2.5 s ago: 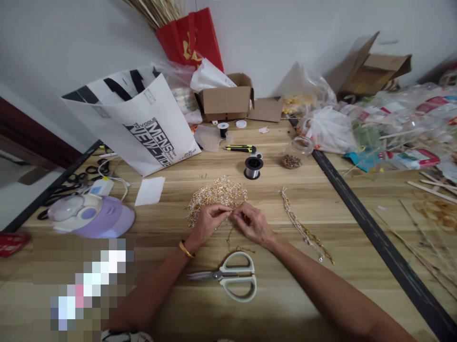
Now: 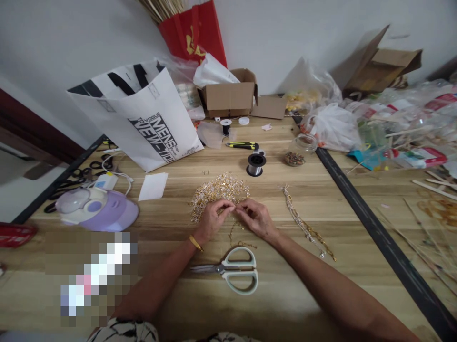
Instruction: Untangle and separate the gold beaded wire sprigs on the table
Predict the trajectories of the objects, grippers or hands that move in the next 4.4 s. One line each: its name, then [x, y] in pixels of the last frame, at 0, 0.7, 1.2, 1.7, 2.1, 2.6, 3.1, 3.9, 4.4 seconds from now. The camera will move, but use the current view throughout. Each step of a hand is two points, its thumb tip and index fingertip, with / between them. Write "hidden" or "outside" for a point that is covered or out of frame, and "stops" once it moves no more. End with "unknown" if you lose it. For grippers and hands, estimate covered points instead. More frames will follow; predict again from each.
left hand: [234, 207]/[235, 210] [233, 207]/[234, 209] [232, 206]/[233, 209] [233, 208]/[234, 209] [234, 220]/[235, 222] [234, 223]/[232, 227] [232, 224]/[234, 227] [240, 222]/[234, 219] [241, 222]/[235, 218]

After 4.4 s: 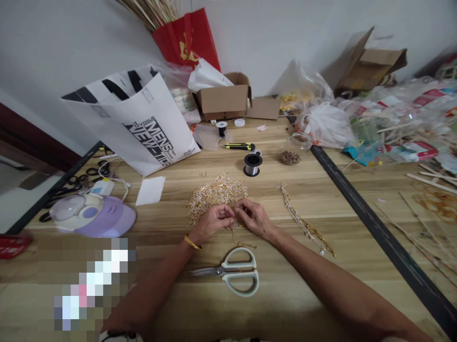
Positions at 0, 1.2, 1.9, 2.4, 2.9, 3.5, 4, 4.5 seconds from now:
left hand: [239, 222]/[233, 219] [238, 226]/[236, 226] [237, 219]/[234, 222] [235, 218]/[233, 221] [232, 217]/[232, 219] [230, 214]/[233, 218] [233, 213]/[231, 215] [235, 213]/[232, 211]
right hand: [237, 210]/[236, 213] [243, 202]/[244, 204] [241, 207]/[239, 209] [236, 214]/[232, 216] [236, 213]/[233, 216] [236, 214]/[234, 216] [234, 214]/[232, 216] [236, 210]/[236, 215]

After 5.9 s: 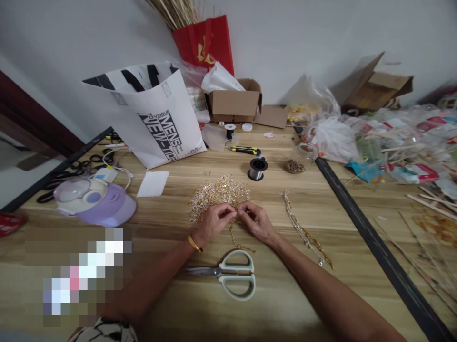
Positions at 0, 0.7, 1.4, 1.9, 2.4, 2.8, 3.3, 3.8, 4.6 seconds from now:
left hand: [236, 214]/[236, 218] [233, 208]/[232, 213] [228, 203]/[228, 208] [237, 215]/[233, 219] [236, 213]/[231, 217] [232, 206]/[228, 209] stops
right hand: [239, 212]/[238, 216] [245, 205]/[242, 208] [242, 209]/[241, 212] [247, 203]/[244, 206] [255, 196]/[256, 201] [249, 201]/[249, 206] [238, 213]/[236, 217] [238, 214]/[233, 214] [237, 217]/[232, 213]

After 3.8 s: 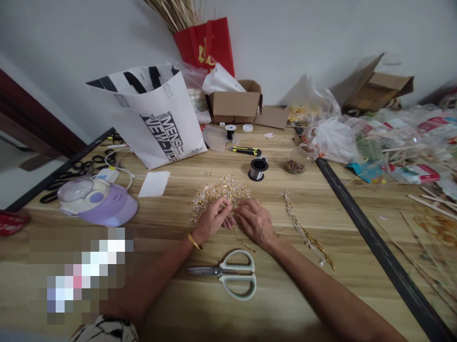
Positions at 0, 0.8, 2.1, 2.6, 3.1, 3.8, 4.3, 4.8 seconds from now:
left hand: [234, 206]/[231, 210] [235, 208]/[230, 211] [236, 209]/[231, 212] [236, 208]/[234, 211] [238, 210]/[236, 214] [236, 206]/[235, 212] [241, 215]/[237, 219] [242, 215]/[237, 220]

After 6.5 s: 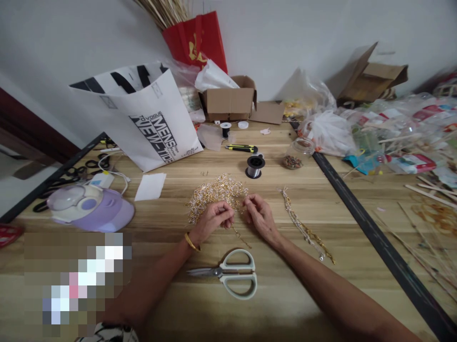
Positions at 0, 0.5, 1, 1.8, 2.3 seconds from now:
right hand: [246, 200]/[245, 205] [235, 214]/[231, 215] [239, 211]/[235, 214] [235, 210]/[233, 208] [238, 207]/[238, 212]

